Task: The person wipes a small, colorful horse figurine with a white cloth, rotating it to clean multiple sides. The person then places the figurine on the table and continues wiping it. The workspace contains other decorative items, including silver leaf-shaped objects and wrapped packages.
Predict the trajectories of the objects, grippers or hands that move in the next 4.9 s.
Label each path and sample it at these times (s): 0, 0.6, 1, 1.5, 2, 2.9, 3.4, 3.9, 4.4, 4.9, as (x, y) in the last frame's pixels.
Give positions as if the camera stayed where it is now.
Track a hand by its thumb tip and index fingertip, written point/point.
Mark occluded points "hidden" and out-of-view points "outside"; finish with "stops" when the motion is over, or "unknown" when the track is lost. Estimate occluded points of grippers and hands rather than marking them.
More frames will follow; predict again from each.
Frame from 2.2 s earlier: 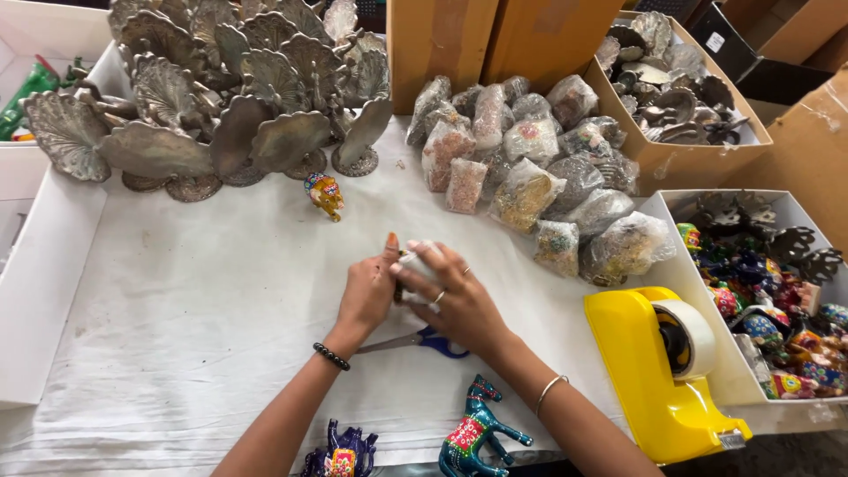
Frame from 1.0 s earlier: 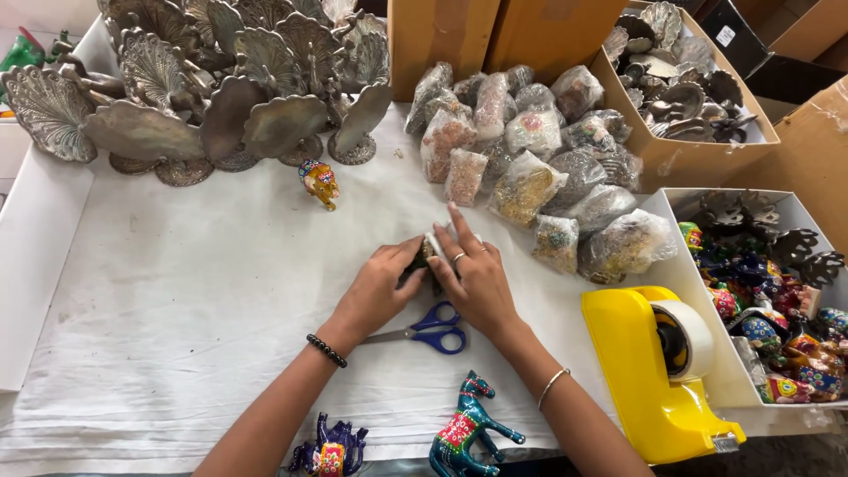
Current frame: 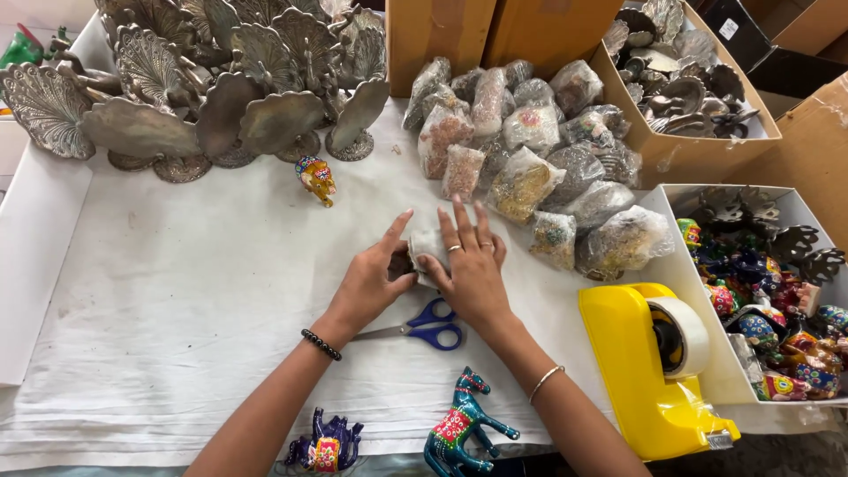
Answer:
green and blue painted animal figurine: (404, 262) (399, 264) (402, 263) (400, 265) (404, 259) (413, 262) (419, 263) (424, 262) (403, 265) (405, 266)
small white wiping cloth: (425, 249) hidden hidden hidden (413, 228) (423, 230) (428, 231) (437, 240) (426, 248) (415, 256)
right hand: (420, 258)/(437, 206) (412, 268)/(410, 234) (418, 261)/(419, 229) (410, 262)/(402, 227) (409, 268)/(404, 228) (420, 252)/(419, 216) (433, 243)/(425, 215) (444, 246)/(438, 226) (419, 259)/(421, 225) (420, 266)/(420, 257)

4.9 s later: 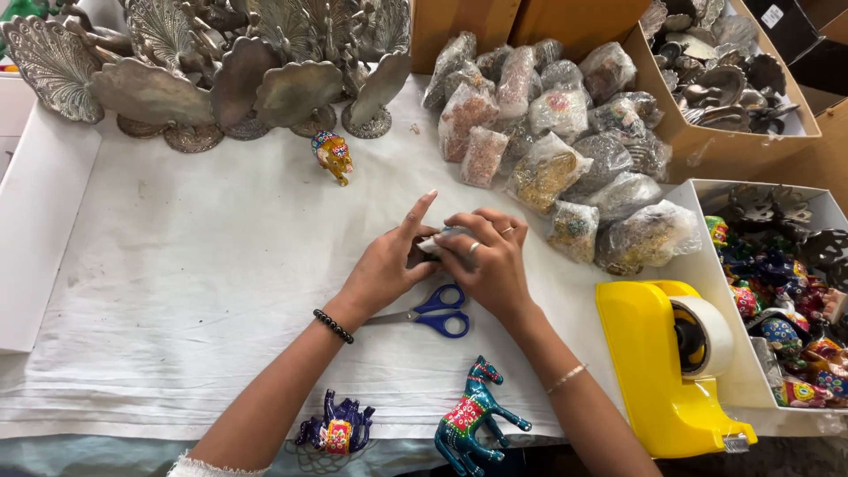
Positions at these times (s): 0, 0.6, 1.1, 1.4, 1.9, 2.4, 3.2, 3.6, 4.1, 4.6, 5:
green and blue painted animal figurine: (428, 250) (447, 247) (449, 250) (448, 250) (442, 251) (445, 248) (445, 247) (442, 247) (434, 248) (449, 245) (437, 264)
small white wiping cloth: (439, 240) (474, 253) (473, 248) (464, 237) hidden hidden (457, 233) (459, 234) (461, 234) (463, 234) (450, 246)
left hand: (437, 270)/(428, 189) (444, 274)/(431, 190) (446, 275)/(432, 192) (446, 275)/(434, 194) (445, 274)/(435, 194) (443, 270)/(434, 194) (438, 269)/(424, 188) (438, 268)/(426, 191) (420, 248)/(429, 201) (446, 269)/(441, 215) (439, 246)/(407, 262)
right hand: (443, 251)/(444, 241) (467, 228)/(467, 223) (477, 225)/(474, 221) (461, 227)/(452, 222) (448, 246)/(439, 234) (459, 236)/(449, 216) (460, 236)/(448, 220) (445, 243)/(444, 214) (454, 248)/(439, 229) (466, 234)/(468, 225) (459, 250)/(455, 245)

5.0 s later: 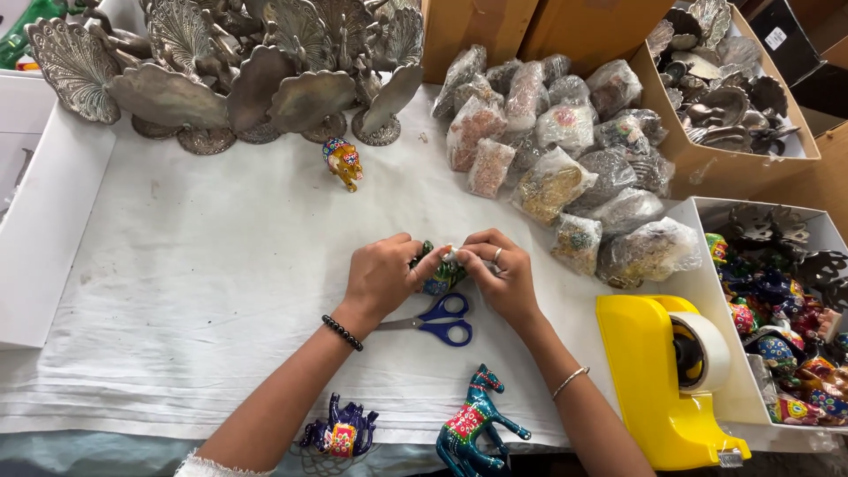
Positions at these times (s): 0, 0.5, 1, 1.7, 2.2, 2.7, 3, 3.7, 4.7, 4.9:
green and blue painted animal figurine: (441, 270) (438, 268) (431, 267) (430, 243) (437, 246) (443, 253) (447, 243) (448, 245) (438, 247) (439, 241)
small white wiping cloth: (454, 253) (502, 246) (465, 268) (452, 242) (460, 252) (467, 245) (472, 250) (477, 248) (476, 254) (480, 247)
left hand: (444, 253)/(411, 268) (440, 245)/(414, 266) (428, 236)/(410, 262) (424, 230)/(418, 217) (445, 270)/(439, 215) (438, 268)/(445, 228) (440, 261)/(443, 221) (442, 265)/(446, 225) (443, 260)/(435, 223) (445, 268)/(433, 199)
right hand: (462, 258)/(459, 253) (521, 231)/(525, 219) (458, 279)/(447, 253) (455, 259)/(451, 238) (450, 274)/(445, 236) (445, 281)/(456, 222) (466, 271)/(449, 245) (454, 270)/(466, 242) (451, 274)/(458, 245) (457, 262)/(461, 241)

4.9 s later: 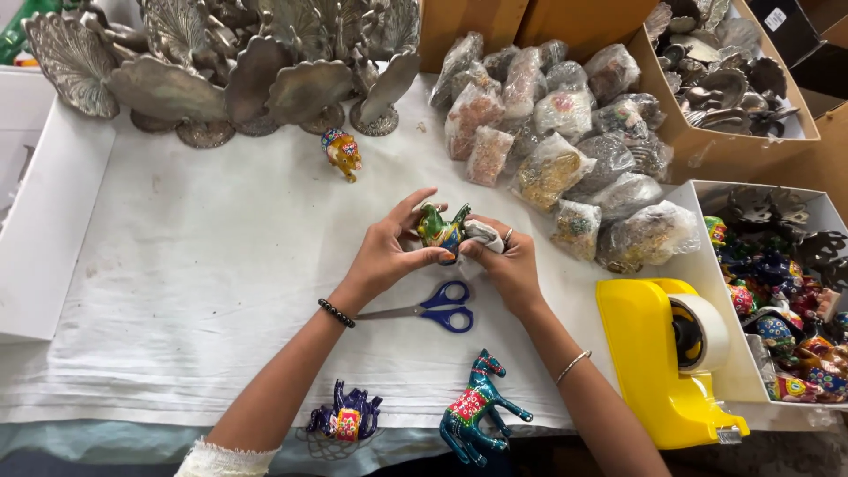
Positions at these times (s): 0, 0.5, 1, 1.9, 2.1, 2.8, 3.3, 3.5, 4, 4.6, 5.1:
green and blue painted animal figurine: (441, 232) (442, 235) (443, 235) (437, 234) (447, 253) (443, 247) (450, 248) (451, 247) (453, 248) (462, 239) (459, 242)
small white wiping cloth: (482, 237) (507, 221) (463, 230) (452, 241) (456, 242) (463, 229) (474, 248) (477, 243) (483, 232) (475, 226) (468, 221)
left hand: (448, 258)/(434, 190) (449, 261)/(436, 210) (439, 243)/(424, 220) (422, 213)/(431, 217) (446, 255)/(440, 239) (436, 227)/(429, 240) (431, 225)/(440, 221) (455, 266)/(450, 230) (460, 270)/(440, 231) (453, 255)/(446, 235) (449, 241)/(432, 255)
right hand: (459, 252)/(463, 231) (505, 216)/(523, 192) (441, 268)/(452, 216) (436, 277)/(445, 209) (443, 284)/(447, 223) (436, 280)/(456, 214) (440, 271)/(454, 211) (475, 231)/(458, 237) (478, 228)/(477, 211) (451, 262)/(466, 215) (454, 255)/(469, 209)

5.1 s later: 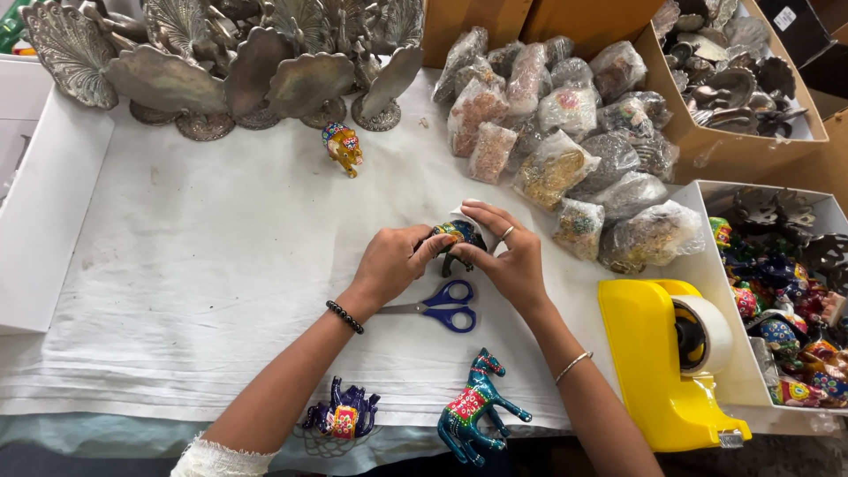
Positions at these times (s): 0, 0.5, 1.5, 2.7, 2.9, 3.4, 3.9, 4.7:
small white wiping cloth: (468, 219) (478, 209) (476, 233) (472, 240) (468, 244) (467, 238) (473, 226) (469, 234)
left hand: (448, 238)/(431, 252) (448, 238)/(435, 246) (448, 238)/(436, 246) (445, 233)/(433, 247) (444, 233)/(434, 245) (444, 232)/(436, 245) (446, 234)/(434, 244) (439, 248)/(441, 215)
right hand: (453, 252)/(469, 206) (463, 245)/(462, 222) (473, 246)/(468, 232) (470, 259)/(464, 246) (468, 260)/(462, 250) (465, 257)/(461, 246) (474, 232)/(473, 218) (467, 252)/(457, 212)

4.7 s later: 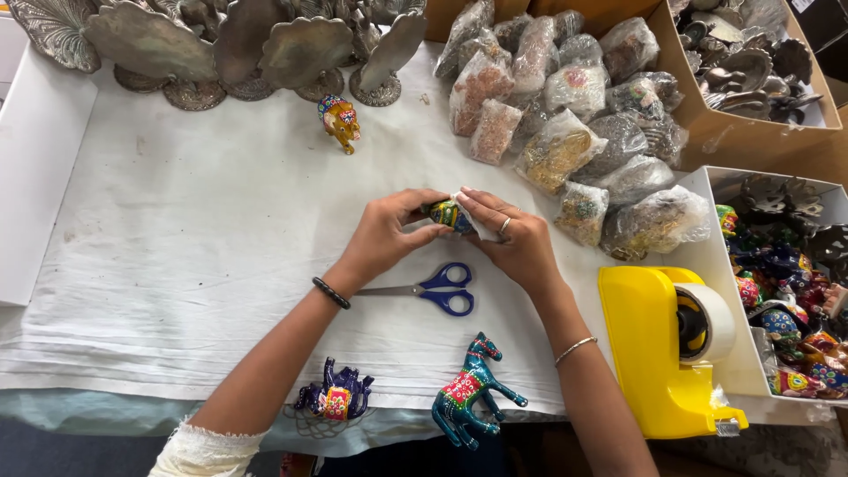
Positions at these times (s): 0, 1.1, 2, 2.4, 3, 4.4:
green and blue painted animal figurine: (449, 215) (441, 208) (454, 223) (451, 222) (457, 218) (467, 218)
small white wiping cloth: (472, 217) (469, 207) (478, 217) (477, 218) (507, 199) (494, 205)
left hand: (439, 230)/(443, 196) (439, 225)/(434, 200) (434, 241)/(449, 214) (439, 243)/(456, 190) (435, 244)/(450, 184) (444, 233)/(475, 201)
right hand: (468, 236)/(460, 194) (473, 228)/(452, 221) (443, 248)/(483, 165) (458, 243)/(477, 165) (491, 207)/(494, 185) (491, 206)/(494, 175)

